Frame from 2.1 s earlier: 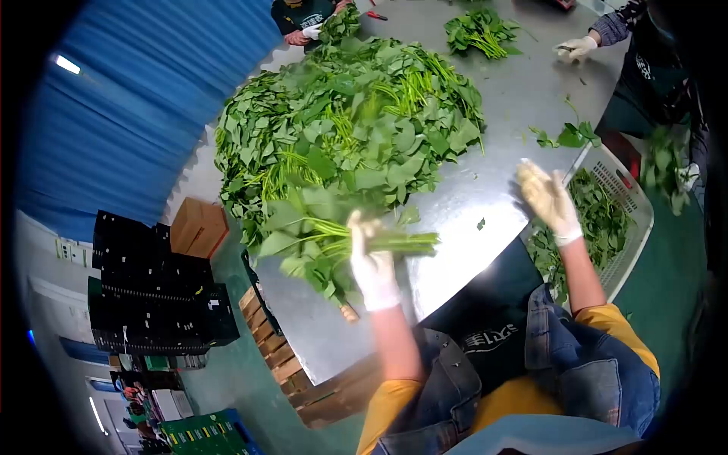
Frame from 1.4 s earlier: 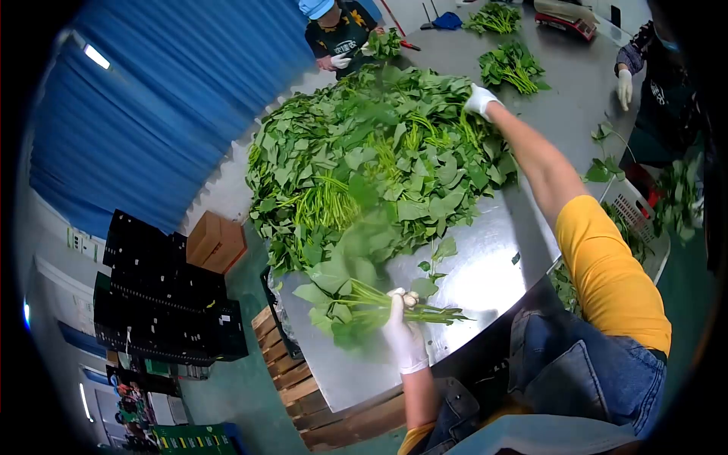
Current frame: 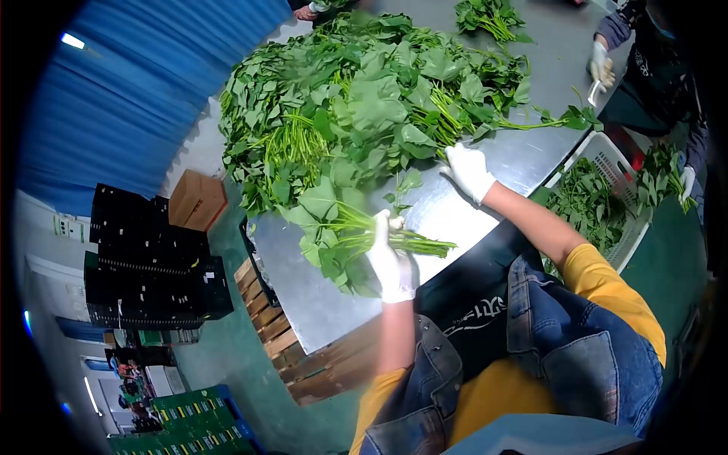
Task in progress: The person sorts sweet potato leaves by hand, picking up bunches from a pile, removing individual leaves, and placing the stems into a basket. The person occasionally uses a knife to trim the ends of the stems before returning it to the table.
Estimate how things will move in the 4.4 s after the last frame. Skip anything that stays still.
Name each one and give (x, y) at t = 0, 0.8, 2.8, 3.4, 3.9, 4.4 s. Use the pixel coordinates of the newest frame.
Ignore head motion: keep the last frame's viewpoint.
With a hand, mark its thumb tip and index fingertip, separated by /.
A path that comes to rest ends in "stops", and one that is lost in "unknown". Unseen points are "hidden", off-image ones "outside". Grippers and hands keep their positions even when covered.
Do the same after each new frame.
bunch of sweet potato stems with leaves: (358, 233) (341, 242) (416, 178) (422, 180) (438, 177) (426, 183)
leafy sweet potato sprig: (438, 114) (419, 102) hidden hidden hidden hidden
left hand: (384, 221)/(388, 217) (369, 225)/(371, 221) (448, 184)/(443, 183) (455, 198)/(451, 194) (465, 194)/(462, 189) (450, 184)/(459, 186)
right hand: (441, 165)/(450, 160) (456, 162)/(442, 176) (585, 164)/(572, 152) (484, 180)/(477, 176) (520, 117)/(510, 96) (500, 187)/(486, 196)

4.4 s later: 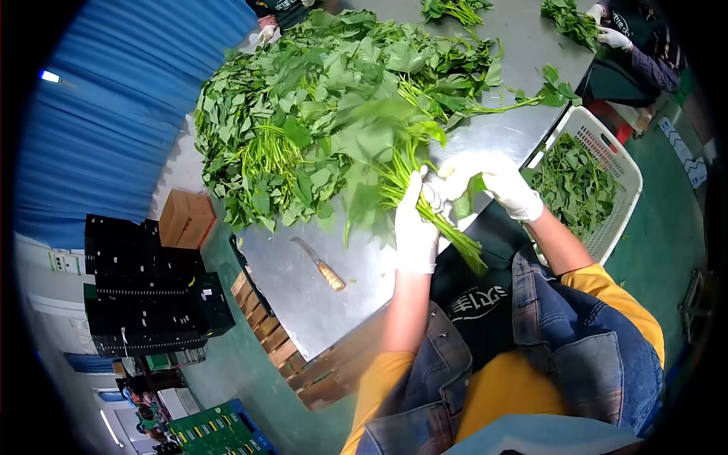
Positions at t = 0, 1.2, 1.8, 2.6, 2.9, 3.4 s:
bunch of sweet potato stems with leaves: (400, 180) (327, 218) (329, 223) (335, 224) (318, 239) (332, 224)
long thin sweet potato stem: (512, 106) (501, 112) (538, 173) hidden hidden hidden
leafy sweet potato sprig: hidden hidden hidden (406, 95) (394, 63) (454, 43)
left hand: (425, 178)/(434, 179) (344, 208)/(343, 194) (343, 210)/(340, 198) (363, 211)/(359, 200) (344, 222)/(341, 212) (361, 212)/(357, 202)
right hand: (473, 178)/(461, 187) (520, 106)/(519, 106) (546, 167)/(552, 166) (421, 121)/(431, 113) (439, 71)/(439, 75) (461, 122)/(451, 127)

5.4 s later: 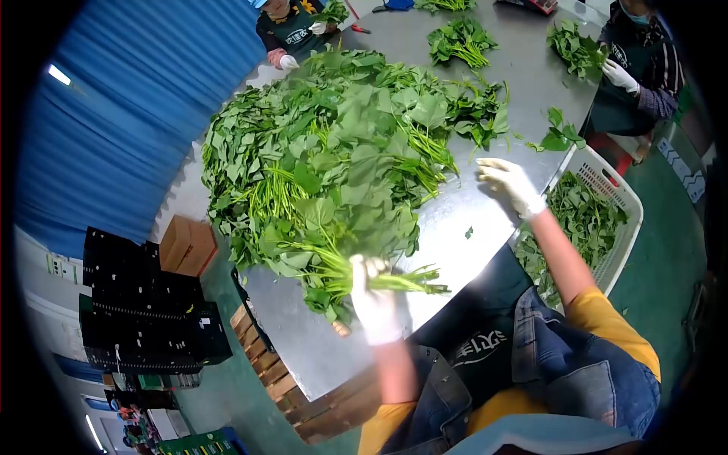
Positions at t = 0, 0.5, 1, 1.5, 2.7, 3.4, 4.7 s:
bunch of sweet potato stems with leaves: (344, 271) (327, 281) (351, 271) (394, 224) (385, 224) (384, 224) (337, 263)
leafy sweet potato sprig: (427, 146) (424, 124) (432, 113) (423, 159) hidden hidden hidden
left hand: (357, 262)/(361, 260) (348, 269)/(349, 265) (379, 258)/(380, 252) (433, 221)/(427, 214) (424, 231)/(412, 220) (436, 235)/(425, 227) (373, 252)/(375, 249)
right hand: (489, 170)/(481, 160) (475, 133)/(469, 127) (471, 187)/(459, 187) (474, 247)/(466, 237) (568, 193)/(538, 181) (574, 185)/(554, 173) (454, 176)/(453, 164)

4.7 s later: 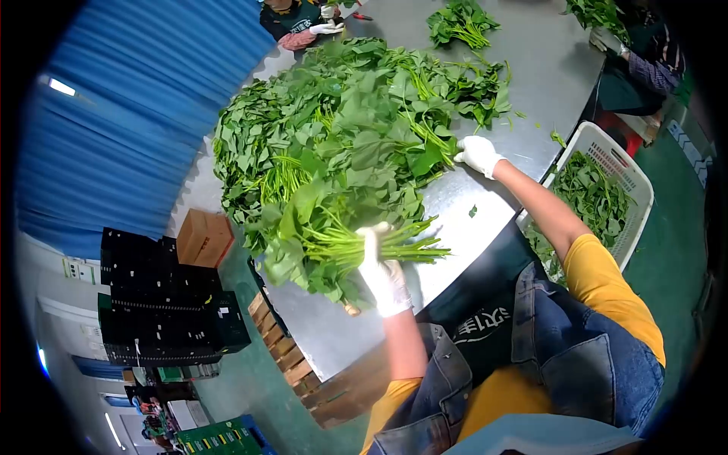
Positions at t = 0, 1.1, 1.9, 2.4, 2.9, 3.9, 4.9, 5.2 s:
bunch of sweet potato stems with leaves: (341, 242) (367, 207) (400, 195) (403, 191) (340, 204) (362, 206) (371, 236) (381, 226)
leafy sweet potato sprig: (430, 134) (422, 125) (427, 152) hidden hidden hidden hidden hidden
leafy sweet potato sprig: hidden (465, 132) (465, 132) (465, 132) (465, 132) (465, 132) (456, 117) (486, 98)
left hand: (375, 231)/(377, 228) (412, 207)/(407, 195) (447, 202)/(438, 188) (449, 200)/(439, 191) (364, 207)/(365, 199) (397, 204)/(395, 198) (416, 237)/(407, 229) (420, 228)/(411, 220)
right hand: (457, 155)/(456, 144) (479, 200)/(477, 194) (454, 202)/(441, 188) (473, 179)/(452, 179) (587, 217)/(581, 202) (598, 164)/(579, 149) (482, 144)/(486, 133) (495, 155)/(484, 154)

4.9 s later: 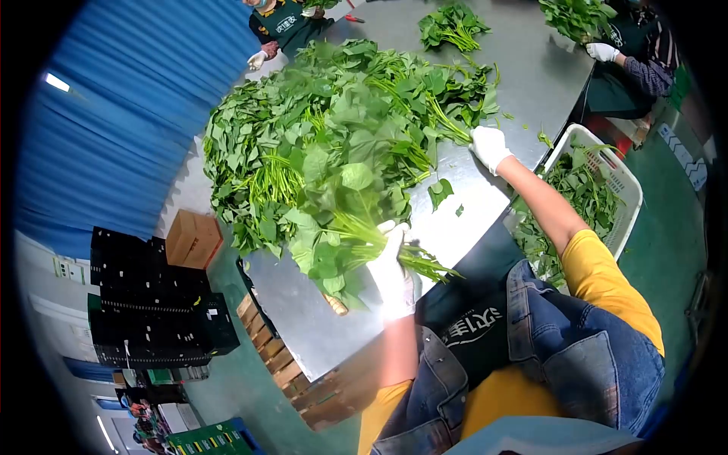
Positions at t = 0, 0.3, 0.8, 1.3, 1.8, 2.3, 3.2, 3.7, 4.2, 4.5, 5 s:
bunch of sweet potato stems with leaves: (358, 233) (368, 224) (396, 179) (397, 182) (376, 193) (341, 230) (315, 259) (361, 205) (386, 198) (399, 190) (402, 189)
leafy sweet potato sprig: (444, 117) (471, 97) (427, 157) hidden hidden hidden hidden hidden hidden hidden hidden
leafy sweet potato sprig: hidden hidden hidden hidden hidden hidden (431, 81) (433, 120) (408, 168) (427, 167) hidden
left hand: (402, 234)/(393, 227) (407, 225)/(398, 218) (449, 186)/(440, 176) (449, 190)/(438, 183) (417, 191)/(404, 183) (385, 228)/(384, 218) (346, 246)/(343, 243) (397, 202)/(389, 196) (421, 207)/(421, 200) (436, 204)/(426, 195) (440, 198)/(432, 194)
right hand: (469, 145)/(474, 134) (481, 154)/(471, 153) (474, 207)/(458, 200) (461, 205)/(455, 193) (567, 159)/(546, 147) (537, 152)/(520, 142) (465, 120)/(455, 131) (463, 181)/(449, 195) (467, 222)/(464, 232) (457, 221)/(446, 218) (483, 191)/(473, 183)

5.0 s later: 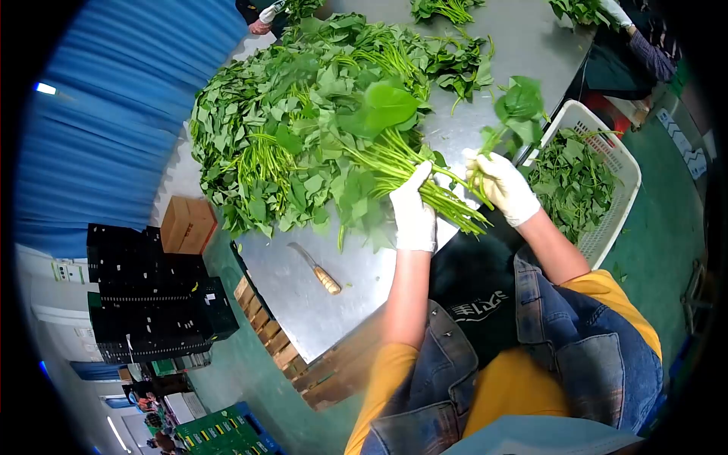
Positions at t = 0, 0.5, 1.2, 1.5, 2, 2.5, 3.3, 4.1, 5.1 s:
bunch of sweet potato stems with leaves: (392, 162) (385, 157) (384, 170) (389, 171) (303, 226) (286, 257) (318, 235) (353, 175) (365, 176)
leafy sweet potato sprig: hidden hidden hidden hidden hidden (406, 86) (450, 79) (511, 53) (449, 150)
left hand: (432, 171)/(424, 166) (419, 164)/(407, 159) (423, 179)/(410, 171) (421, 179)/(404, 169) (322, 222)/(318, 211) (303, 249)/(295, 224) (339, 223)/(335, 213) (388, 169)/(383, 161) (397, 172)/(396, 164)
right hand: (478, 164)/(467, 155) (530, 147)/(501, 136) (539, 156)/(542, 141) (457, 193)/(450, 191) (450, 131)/(444, 128) (433, 109)/(434, 107) (472, 131)/(462, 140) (517, 116)/(512, 115) (447, 187)/(447, 179)

